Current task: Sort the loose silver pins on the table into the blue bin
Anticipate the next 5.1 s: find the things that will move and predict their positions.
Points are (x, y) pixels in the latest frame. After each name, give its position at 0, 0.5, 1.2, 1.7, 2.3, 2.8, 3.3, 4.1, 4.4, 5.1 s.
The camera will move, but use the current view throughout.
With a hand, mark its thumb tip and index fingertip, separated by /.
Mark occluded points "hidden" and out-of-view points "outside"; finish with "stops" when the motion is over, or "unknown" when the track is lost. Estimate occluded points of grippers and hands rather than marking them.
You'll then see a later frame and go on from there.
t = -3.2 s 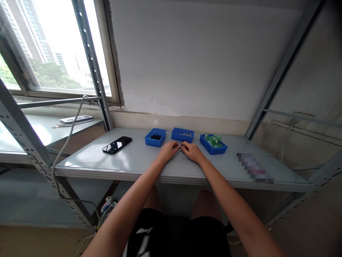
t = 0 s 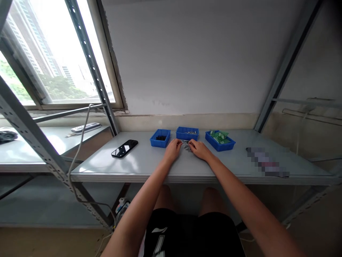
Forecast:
left hand: (181, 143)/(182, 144) (181, 143)/(182, 144) (182, 143)/(183, 145) (182, 143)/(183, 147) (182, 143)/(183, 147) (181, 143)/(182, 147) (179, 145)/(181, 144) (186, 151)/(186, 150) (189, 151)/(189, 151) (188, 149)/(188, 150)
right hand: (189, 145)/(188, 146) (188, 147)/(187, 147) (189, 144)/(188, 143) (189, 144)/(188, 144) (189, 143)/(187, 145) (189, 144)/(187, 144) (189, 137)/(188, 133) (198, 137)/(199, 135) (197, 136)/(197, 136) (213, 132)/(211, 141)

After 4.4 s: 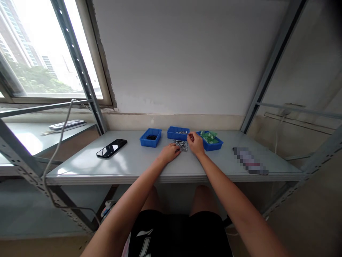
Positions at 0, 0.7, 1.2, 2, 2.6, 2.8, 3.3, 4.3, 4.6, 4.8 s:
left hand: (180, 152)/(180, 152) (178, 149)/(179, 151) (175, 145)/(176, 146) (175, 145)/(176, 145) (175, 144)/(175, 145) (176, 147)/(176, 148) (175, 145)/(176, 145) (175, 148)/(177, 149) (175, 146)/(176, 147) (177, 145)/(177, 145)
right hand: (187, 136)/(188, 136) (203, 133)/(201, 141) (183, 143)/(182, 144) (182, 143)/(180, 144) (181, 144)/(179, 144) (181, 144)/(179, 143) (181, 145)/(179, 146) (181, 145)/(178, 144) (181, 145)/(179, 144) (180, 147)/(178, 147)

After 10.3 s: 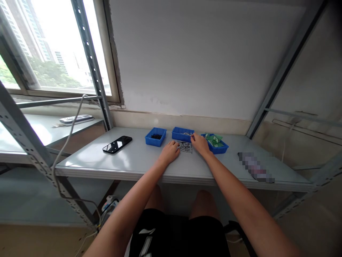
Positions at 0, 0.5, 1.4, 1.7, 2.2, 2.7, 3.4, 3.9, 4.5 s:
right hand: (192, 138)/(191, 137) (194, 142)/(193, 140) (189, 148)/(188, 148) (189, 148)/(188, 149) (189, 146)/(187, 145) (186, 146)/(184, 146) (185, 147)/(184, 147) (185, 148)/(185, 148) (184, 147)/(183, 145)

